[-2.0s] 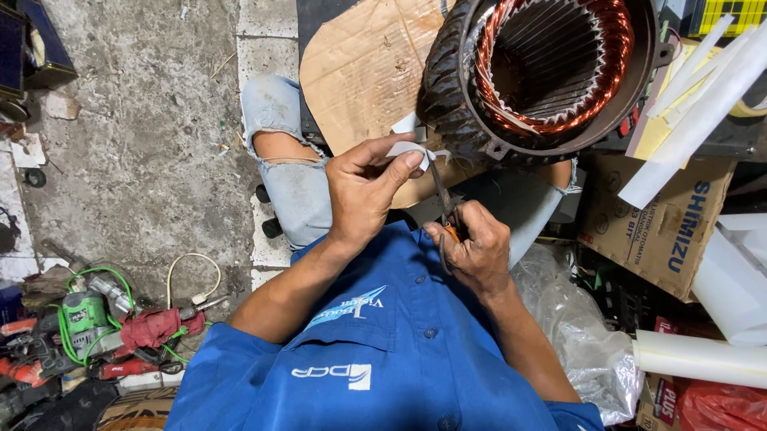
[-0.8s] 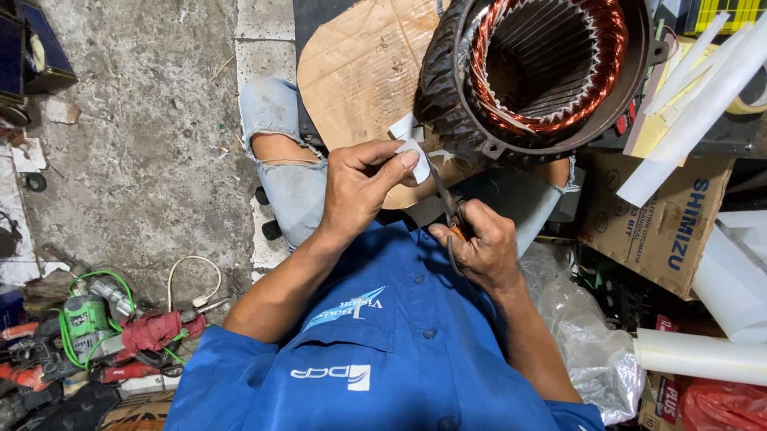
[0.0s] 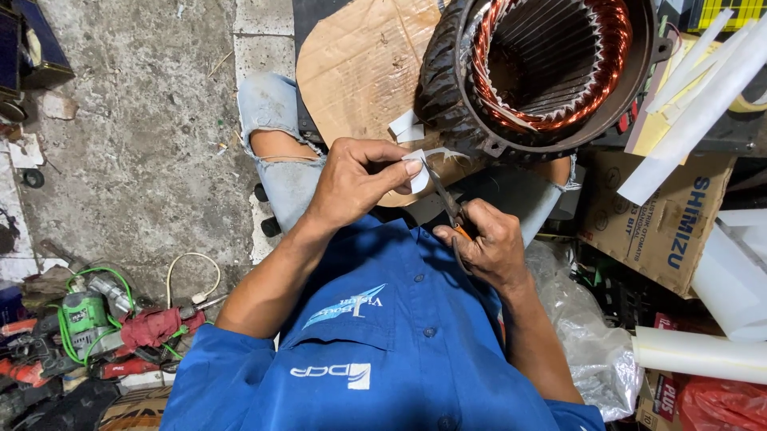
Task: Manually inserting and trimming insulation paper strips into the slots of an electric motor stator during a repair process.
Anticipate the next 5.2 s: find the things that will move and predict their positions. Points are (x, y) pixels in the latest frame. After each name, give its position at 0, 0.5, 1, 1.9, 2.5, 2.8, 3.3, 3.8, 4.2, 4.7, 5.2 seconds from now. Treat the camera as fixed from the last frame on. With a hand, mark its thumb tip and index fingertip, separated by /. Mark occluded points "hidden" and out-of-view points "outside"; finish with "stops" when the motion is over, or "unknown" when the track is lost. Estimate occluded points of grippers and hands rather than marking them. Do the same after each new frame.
orange-handled scissors: (451, 208) (451, 213) (450, 219) (465, 210) (445, 200) (419, 175) (398, 149) stops
small white insulation paper piece: (417, 171) (416, 184) (408, 196) (410, 160) (381, 137) (382, 127) (483, 128) (572, 63) (583, 68) stops
left hand: (417, 165)/(421, 161) (415, 177)/(419, 177) (410, 192)/(409, 197) (406, 162)/(414, 151) (390, 138)/(388, 121) (381, 129)/(380, 117) (474, 133)/(479, 116) outside outside outside outside
right hand: (437, 228)/(462, 231) (438, 234)/(464, 232) (439, 237)/(463, 236) (448, 229)/(469, 225) (423, 209)/(446, 214) (410, 197)/(429, 194) (476, 193)/(484, 178) (594, 70)/(593, 62) (602, 86)/(608, 77) stops

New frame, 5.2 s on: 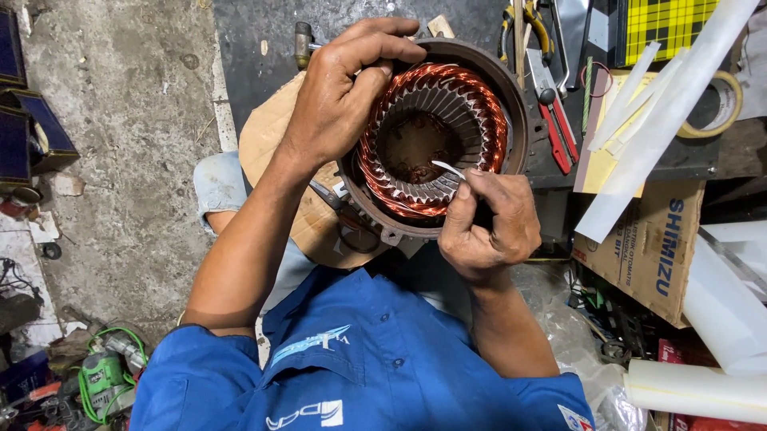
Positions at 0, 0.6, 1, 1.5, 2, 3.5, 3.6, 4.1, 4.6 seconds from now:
small white insulation paper piece: (449, 169) (449, 169) (469, 98) (448, 68) (446, 72) (457, 67) (460, 67) (458, 72) (455, 67)
left hand: (378, 70)/(421, 55) (427, 80)/(425, 56) (420, 73)/(422, 58) (419, 73)/(420, 57) (419, 72)/(419, 60) (430, 75)/(442, 54) (439, 61)/(444, 49) (452, 66)/(445, 64) (446, 64)/(447, 66)
right hand: (470, 183)/(472, 176) (470, 182)/(471, 176) (499, 104)/(494, 92) (469, 56)/(467, 53) (469, 61)/(464, 62) (461, 69)/(465, 47) (492, 70)/(469, 52) (473, 79)/(461, 54) (482, 88)/(462, 55)

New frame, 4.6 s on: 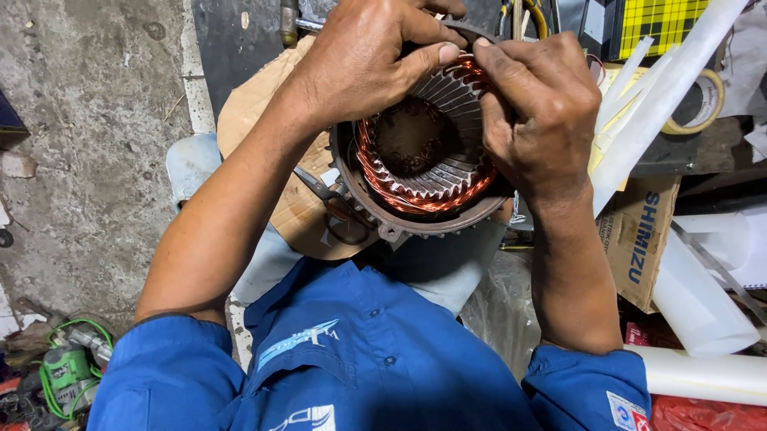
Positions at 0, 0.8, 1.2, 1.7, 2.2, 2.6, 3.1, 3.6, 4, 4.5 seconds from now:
left hand: (458, 51)/(457, 52) (457, 51)/(469, 42) (457, 51)/(462, 47) (463, 52)/(470, 44) (460, 53)/(471, 46) (456, 46)/(469, 41) (456, 53)/(469, 39) (434, 48)/(462, 42) (428, 51)/(460, 45) (408, 45)/(447, 44)
right hand: (495, 79)/(478, 42) (503, 79)/(478, 41) (486, 66)/(468, 47) (477, 60)/(471, 46) (476, 62)/(469, 45) (508, 72)/(489, 35) (490, 72)/(479, 46) (501, 72)/(481, 33) (477, 59)/(475, 35) (485, 47)/(490, 47)

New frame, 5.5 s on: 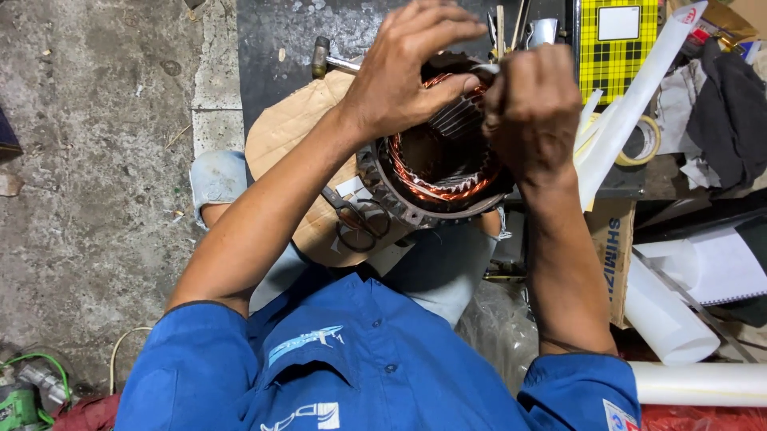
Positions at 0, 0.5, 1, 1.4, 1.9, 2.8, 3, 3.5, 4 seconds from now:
orange-handled scissors: (348, 212) (348, 212) (339, 214) (341, 216) (352, 242) (350, 243) (352, 244) (357, 244) (361, 245)
small white insulation paper piece: (485, 69) (377, 185) (283, 194) (288, 195) (292, 195) (306, 195) (306, 195) (310, 198) (314, 204)
left hand: (476, 80)/(482, 29) (387, 187)/(389, 178) (283, 192)/(283, 179) (288, 197)/(279, 175) (295, 196)/(284, 182) (314, 201)/(304, 190) (314, 201)/(305, 190) (316, 204)/(308, 192) (320, 211)/(314, 199)
right hand: (519, 71)/(509, 78) (413, 214)/(409, 205) (351, 236)/(352, 226) (358, 245)/(358, 225) (335, 267)/(347, 253) (333, 262)/(361, 259) (336, 264)/(363, 262) (341, 263)/(370, 259) (343, 262)/(372, 259)

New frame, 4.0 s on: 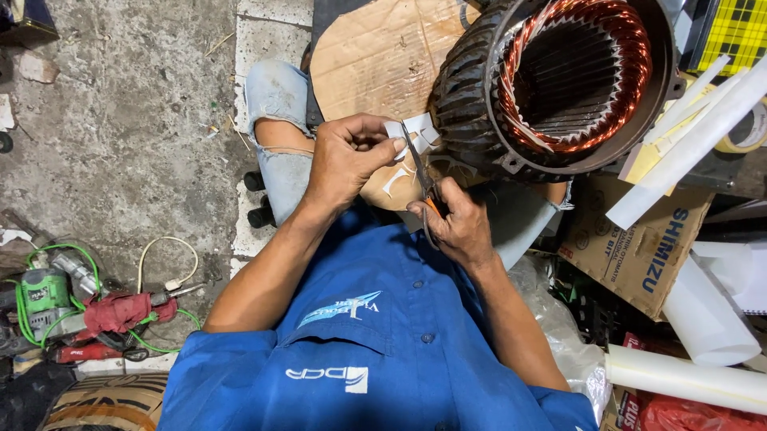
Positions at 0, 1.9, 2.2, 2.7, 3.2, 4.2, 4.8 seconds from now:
orange-handled scissors: (427, 189) (419, 151) stops
small white insulation paper piece: (395, 134) (677, 6) outside outside outside outside (635, 2)
left hand: (401, 143)/(395, 129) (578, 17)/outside (571, 12)/outside (588, 10)/outside (592, 5)/outside stops
right hand: (410, 204)/(438, 206) (700, 5)/outside outside outside outside outside outside

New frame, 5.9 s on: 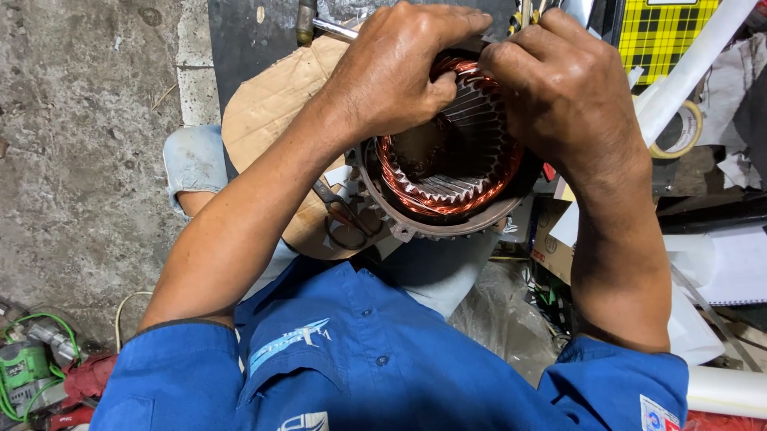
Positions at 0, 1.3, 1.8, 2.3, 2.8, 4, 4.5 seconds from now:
left hand: (443, 70)/(486, 13) (447, 72)/(486, 14) (443, 71)/(484, 14) (445, 71)/(487, 16) (440, 72)/(487, 15) (481, 64)/(484, 55) (480, 62)/(483, 54)
right hand: (494, 48)/(506, 71) (496, 55)/(502, 71) (488, 63)/(497, 71) (489, 61)/(496, 69) (492, 48)/(493, 67) (501, 84)/(496, 60) (501, 94)/(494, 58)

